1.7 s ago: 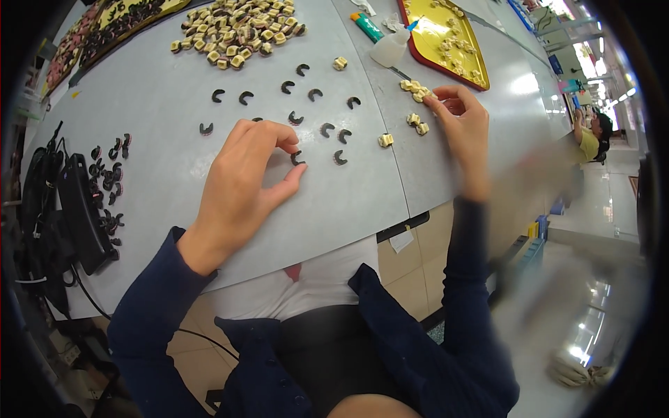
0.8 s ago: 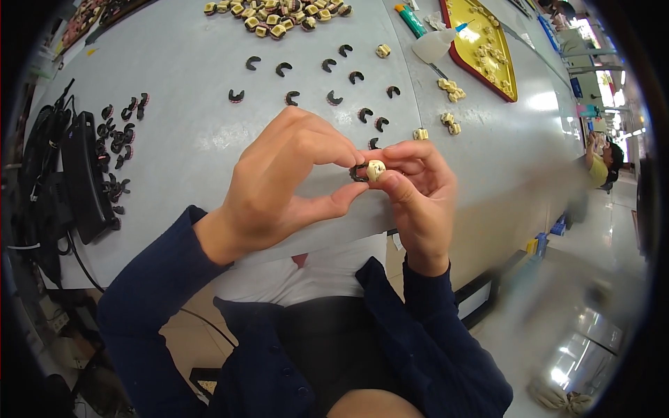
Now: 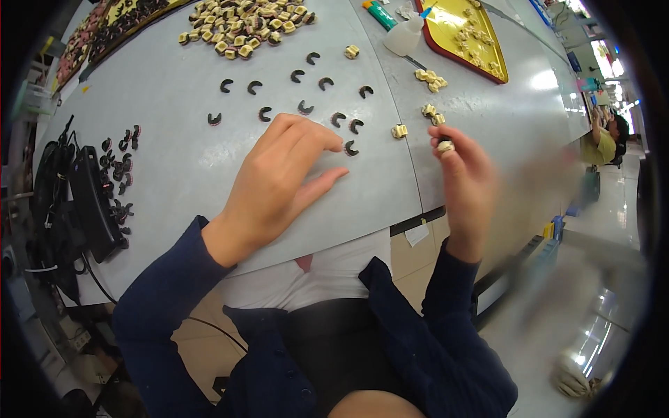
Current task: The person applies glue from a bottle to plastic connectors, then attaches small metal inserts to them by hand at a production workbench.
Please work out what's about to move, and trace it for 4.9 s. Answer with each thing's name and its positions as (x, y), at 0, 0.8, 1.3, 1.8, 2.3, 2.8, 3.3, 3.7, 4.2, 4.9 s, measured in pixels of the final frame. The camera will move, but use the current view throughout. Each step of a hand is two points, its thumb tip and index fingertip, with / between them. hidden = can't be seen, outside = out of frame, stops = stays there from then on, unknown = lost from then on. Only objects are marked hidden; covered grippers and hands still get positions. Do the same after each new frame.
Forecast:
black C-shaped clip: (350, 148) (351, 153) (365, 164) (373, 176) (392, 170) (411, 162) (411, 166) (432, 149) hidden hidden
black C-shaped clip: (355, 125) (355, 125) (355, 125) (355, 125) (355, 125) (355, 125) (355, 125) (355, 125) (352, 124) (377, 139)
cream plastic connector: (445, 147) (446, 124) (447, 109) stops
cream plastic connector: hidden (432, 81) (404, 151) (384, 176) (393, 178) (414, 168) (416, 171) (431, 155) (449, 120) (449, 120)
cream plastic connector: hidden hidden hidden (433, 82) (433, 82) (433, 82) (433, 82) (433, 82) (433, 82) (422, 132)
left hand: (333, 176)/(337, 153) (348, 161)/(346, 136) (364, 180)/(349, 149) (370, 191)/(363, 158) (368, 188)/(375, 151) (351, 165)/(364, 152) (346, 159)/(361, 154) (338, 151)/(355, 139) (345, 136)/(359, 112) (363, 145)/(366, 113)
right hand: (439, 153)/(435, 130) (442, 90)/(436, 75) (410, 160)/(392, 136) (395, 178)/(386, 160) (398, 191)/(381, 153) (422, 174)/(399, 149) (425, 173)/(396, 158) (431, 159)/(422, 139) (457, 110)/(464, 96) (428, 137)/(416, 115)

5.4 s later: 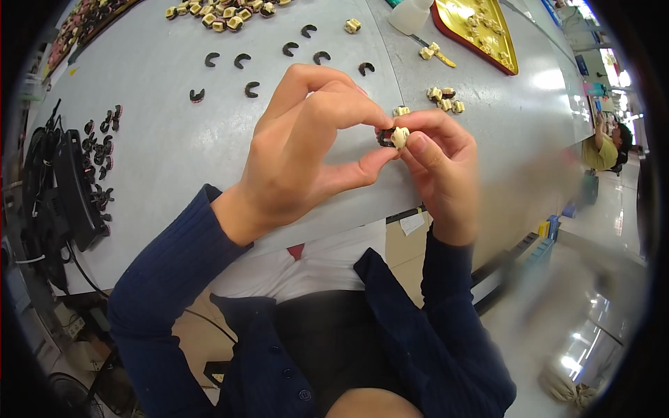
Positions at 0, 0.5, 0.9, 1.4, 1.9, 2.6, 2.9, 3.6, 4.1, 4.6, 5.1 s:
black C-shaped clip: (384, 137) (450, 125) hidden hidden hidden hidden hidden hidden hidden hidden hidden
black C-shaped clip: (334, 96) (334, 96) (334, 96) (338, 101) (355, 110) (371, 123) (406, 102) hidden hidden hidden hidden
black C-shaped clip: (296, 83) (296, 83) (296, 83) (296, 83) (296, 83) (296, 83) (296, 83) (308, 87) (325, 92) (367, 129) (371, 135)
cream plastic connector: (399, 137) (453, 132) (473, 96) hidden hidden (466, 88) stops
cream plastic connector: (425, 52) (425, 52) (425, 52) (426, 51) (432, 93) (386, 123) (410, 111) (426, 85) stops
cream plastic connector: (434, 48) (434, 48) (434, 48) (434, 48) (434, 48) (434, 48) (434, 48) (434, 48) (434, 47) (412, 125) (386, 136)
left hand: (370, 145)/(374, 112) (344, 125)/(350, 77) (319, 107)/(334, 71) (327, 108)/(350, 69) (342, 118)/(362, 77) (350, 130)/(355, 87) (341, 110)/(333, 72) (307, 95)/(308, 74) (322, 100)/(325, 61) (358, 142)/(360, 98) (364, 152)/(362, 106)
right hand: (407, 136)/(397, 119) (451, 142)/(436, 108) (478, 97)/(474, 87) (434, 58)/(433, 43) (440, 103)/(439, 76) (393, 126)/(385, 106) (417, 121)/(391, 86) (436, 89)/(430, 72) (446, 56)/(438, 40) (411, 140)/(406, 105) (392, 141)/(389, 119)

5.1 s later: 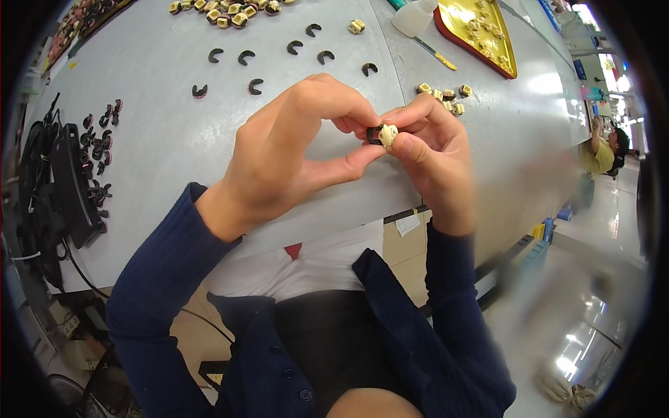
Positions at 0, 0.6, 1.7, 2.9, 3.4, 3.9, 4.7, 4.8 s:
black C-shaped clip: (255, 86) (255, 86) (263, 96) (323, 86) (339, 99) (460, 23) hidden hidden
cream plastic connector: (388, 136) (458, 102) (424, 76) stops
cream plastic connector: hidden hidden (477, 26) (362, 77) (358, 98) (462, 27) (422, 61) (422, 61)
left hand: (364, 151)/(366, 106) (247, 98)/(241, 75) (263, 107)/(261, 76) (329, 116)/(292, 64) (337, 129)/(315, 84) (210, 82)/(188, 73) (202, 104)/(188, 89) (202, 103)/(187, 87)
right hand: (393, 141)/(390, 120) (451, 106)/(449, 89) (467, 27)/(475, 23) (368, 82)/(359, 68) (363, 94)/(355, 78) (461, 39)/(443, 9) (483, 32)/(488, 29) (474, 27)/(481, 24)

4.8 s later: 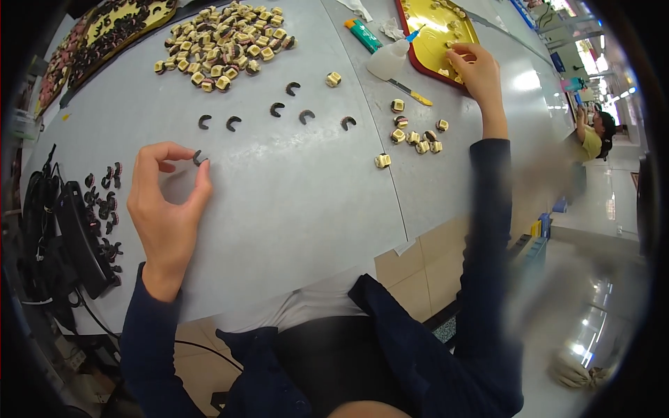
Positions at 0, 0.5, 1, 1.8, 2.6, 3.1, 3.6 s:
black C-shaped clip: (198, 158) (241, 186) (253, 193) (284, 179) hidden hidden hidden
black C-shaped clip: (204, 121) (204, 121) (204, 121) (204, 121) (204, 121) (201, 133) (204, 136)
cream plastic connector: (451, 49) (432, 93) (292, 178) (303, 178) (411, 110) stops
left hand: (199, 168)/(184, 155) (252, 186)/(225, 171) (273, 207)/(234, 189) (280, 208)/(247, 190) (208, 129)/(207, 103) (205, 137)/(205, 107) (206, 145)/(210, 113)
right hand: (450, 53)/(456, 48) (430, 107)/(424, 75) (301, 184)/(285, 160) (303, 206)/(281, 165) (437, 93)/(434, 75) (457, 56)/(456, 49) (477, 51)/(476, 44)

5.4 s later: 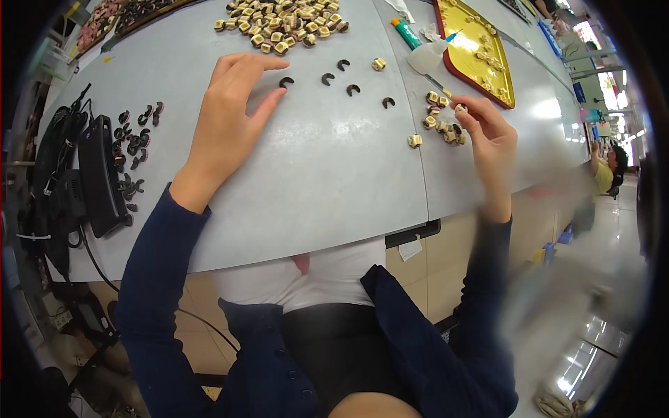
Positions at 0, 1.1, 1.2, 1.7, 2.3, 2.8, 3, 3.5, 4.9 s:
black C-shaped clip: (285, 82) (297, 98) (306, 106) (331, 121) (353, 117) hidden hidden hidden hidden
black C-shaped clip: (327, 78) (327, 78) (327, 78) (327, 78) (327, 78) (327, 78) (328, 79) (328, 85) (364, 114)
cream plastic connector: hidden (501, 40) (517, 54) (351, 120) (358, 122) (462, 103) hidden hidden hidden
cream plastic connector: hidden hidden hidden hidden hidden hidden hidden (483, 78) (383, 112)
left hand: (280, 92)/(284, 66) (291, 108)/(301, 73) (301, 116)/(311, 80) (323, 133)/(322, 95) (329, 132)/(327, 91) (319, 87)/(321, 64) (317, 86)/(317, 67) (325, 93)/(326, 72) (353, 125)/(354, 79)
right hand: (457, 113)/(452, 96) (508, 50)/(501, 40) (521, 62)/(510, 46) (359, 119)/(352, 105) (368, 127)/(345, 106) (462, 110)/(459, 95) (456, 109)/(457, 93) (483, 76)/(484, 68) (395, 114)/(379, 95)

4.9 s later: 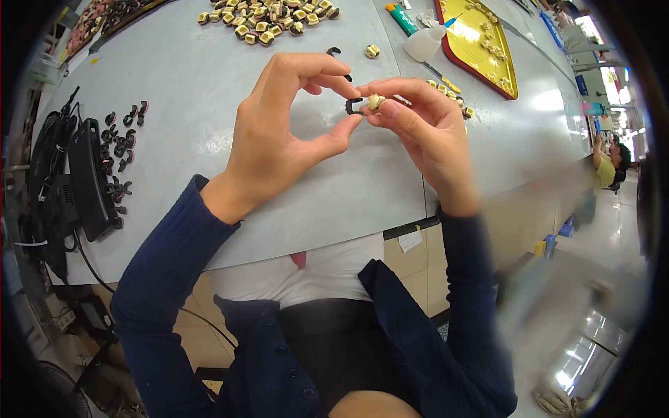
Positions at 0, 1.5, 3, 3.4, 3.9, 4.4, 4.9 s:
black C-shaped clip: (348, 77) (348, 77) (365, 81) (377, 86) (472, 73) hidden hidden
cream plastic connector: (375, 102) (455, 100) hidden hidden hidden hidden hidden
cream plastic connector: hidden hidden (382, 77) (390, 86) (474, 77) (452, 82) (452, 82)
left hand: (342, 118)/(340, 67) (328, 85)/(340, 61) (358, 92)/(355, 49) (365, 97)/(360, 51) (331, 66)/(330, 45) (330, 62)/(332, 41) (339, 64)/(340, 40)
right hand: (388, 105)/(371, 84) (463, 99)/(460, 81) (395, 77)/(381, 66) (398, 83)/(376, 75) (472, 78)/(464, 64) (486, 59)/(486, 49) (491, 40)/(493, 36)

